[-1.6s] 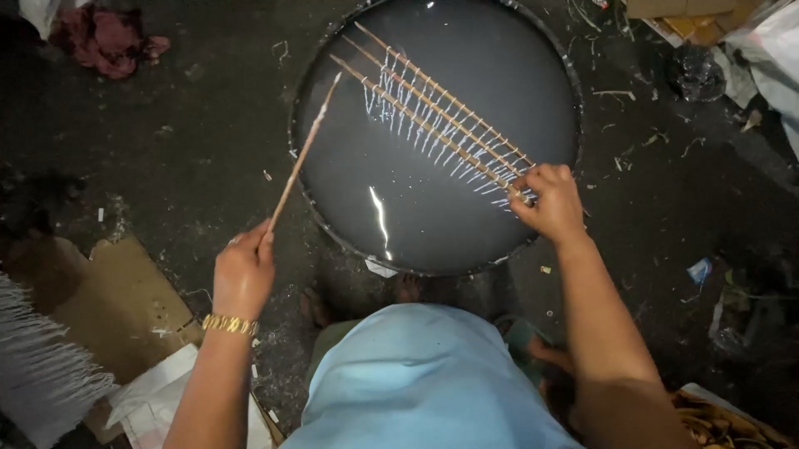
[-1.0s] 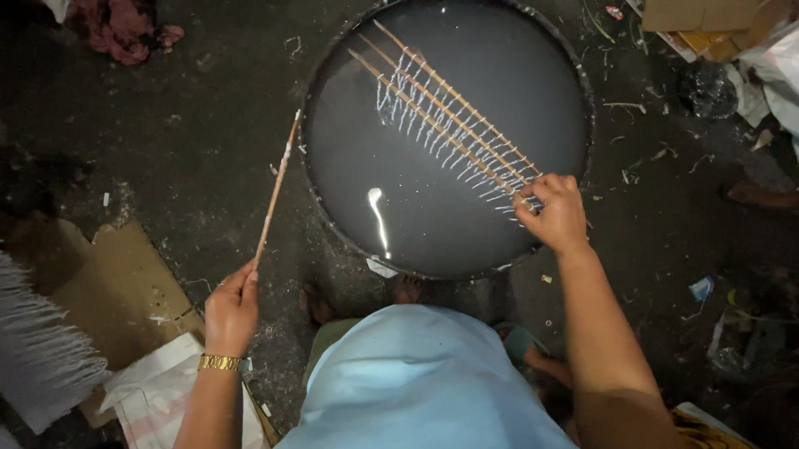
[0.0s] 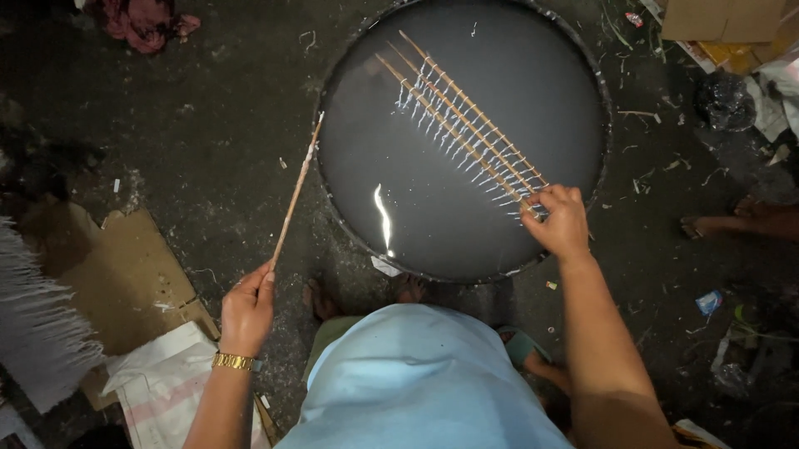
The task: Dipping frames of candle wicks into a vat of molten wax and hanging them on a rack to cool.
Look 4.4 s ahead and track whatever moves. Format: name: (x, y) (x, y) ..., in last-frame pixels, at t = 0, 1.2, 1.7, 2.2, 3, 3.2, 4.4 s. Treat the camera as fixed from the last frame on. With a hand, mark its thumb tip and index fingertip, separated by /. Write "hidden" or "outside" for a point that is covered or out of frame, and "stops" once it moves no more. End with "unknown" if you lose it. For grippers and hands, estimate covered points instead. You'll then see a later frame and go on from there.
wax-tipped wooden stick: (297, 191) (271, 174) (332, 188) (406, 206) (458, 242) (450, 245) (441, 229)
bunch of three rods with white wicks: (468, 131) (462, 127) (492, 112) (553, 111) (492, 78) (499, 82) (519, 97)
right hand: (521, 215)/(531, 206) (509, 207)/(511, 201) (569, 194)/(579, 185) (650, 198)/(677, 181) (638, 166)/(657, 140) (648, 163)/(671, 134) (699, 171)/(719, 153)

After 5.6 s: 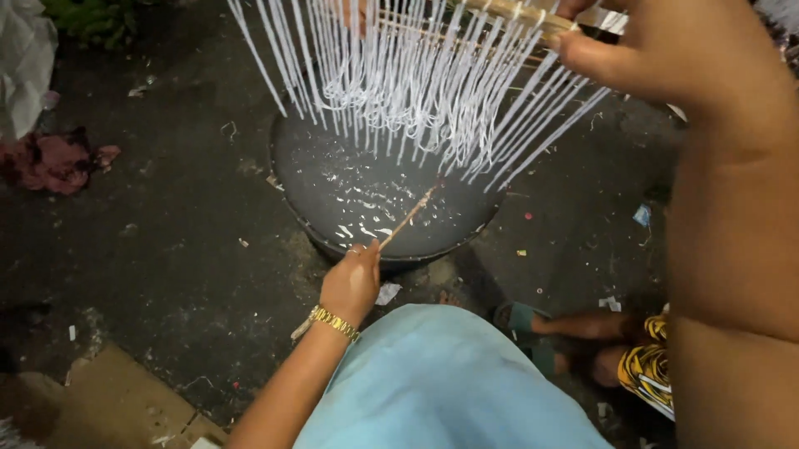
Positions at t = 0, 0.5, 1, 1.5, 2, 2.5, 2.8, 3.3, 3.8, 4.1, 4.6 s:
wax-tipped wooden stick: (406, 220) (256, 157) (266, 119) (308, 196) (260, 203) (213, 98) (241, 104) (281, 187) (325, 251) (325, 261) (399, 214)
bunch of three rods with white wicks: (418, 69) (423, 63) (414, 66) (434, 65) (435, 47) (425, 50) (422, 54) (438, 46) (436, 60) (439, 69) (438, 76)
left hand: (376, 260)/(376, 243) (241, 250)/(236, 227) (248, 208)/(241, 184) (293, 239)/(291, 226) (241, 261)/(245, 253) (209, 194)/(195, 169) (229, 177)/(222, 157) (268, 225)/(274, 222) (303, 282)/(308, 287) (297, 302)/(304, 291) (359, 273)/(360, 250)
right hand: (576, 50)/(580, 26) (556, 71)/(562, 48) (555, 85)/(559, 66) (567, 75)/(577, 56) (583, 58)/(589, 27) (567, 62)/(573, 36) (569, 68)/(577, 40) (596, 49)/(603, 25) (599, 46)/(614, 32) (586, 54)/(597, 28) (586, 49)/(602, 28)

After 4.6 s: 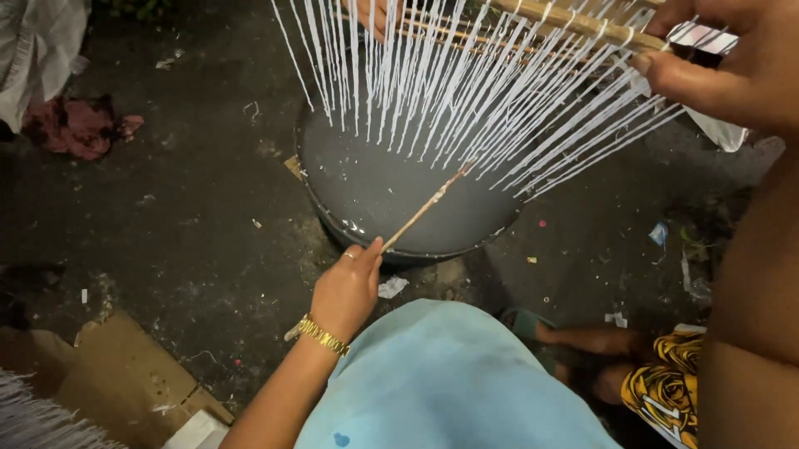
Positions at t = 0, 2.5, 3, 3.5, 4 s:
wax-tipped wooden stick: (422, 211) outside outside outside hidden
bunch of three rods with white wicks: (481, 75) hidden hidden outside outside
left hand: (376, 266)/(380, 243) outside outside outside outside

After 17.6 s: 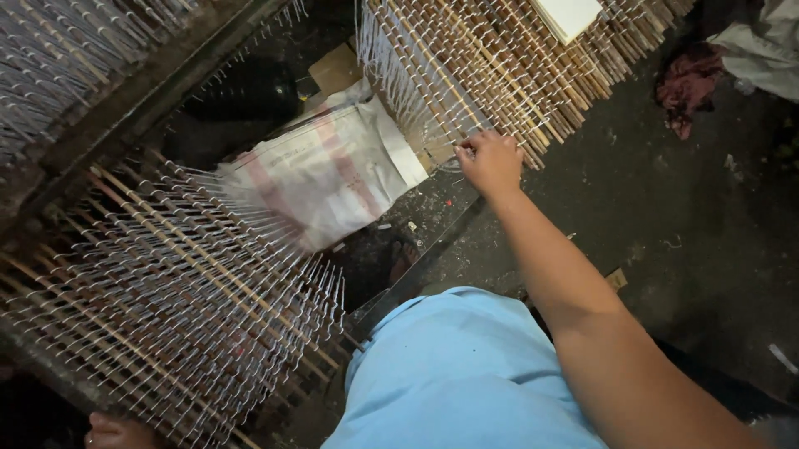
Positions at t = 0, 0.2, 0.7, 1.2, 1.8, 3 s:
bunch of three rods with white wicks: (431, 77) (430, 77) (443, 75) (527, 139) outside outside
right hand: (457, 149)/(463, 148) (452, 151)/(460, 149) (468, 150)/(473, 147) (623, 251)/(633, 244) outside outside

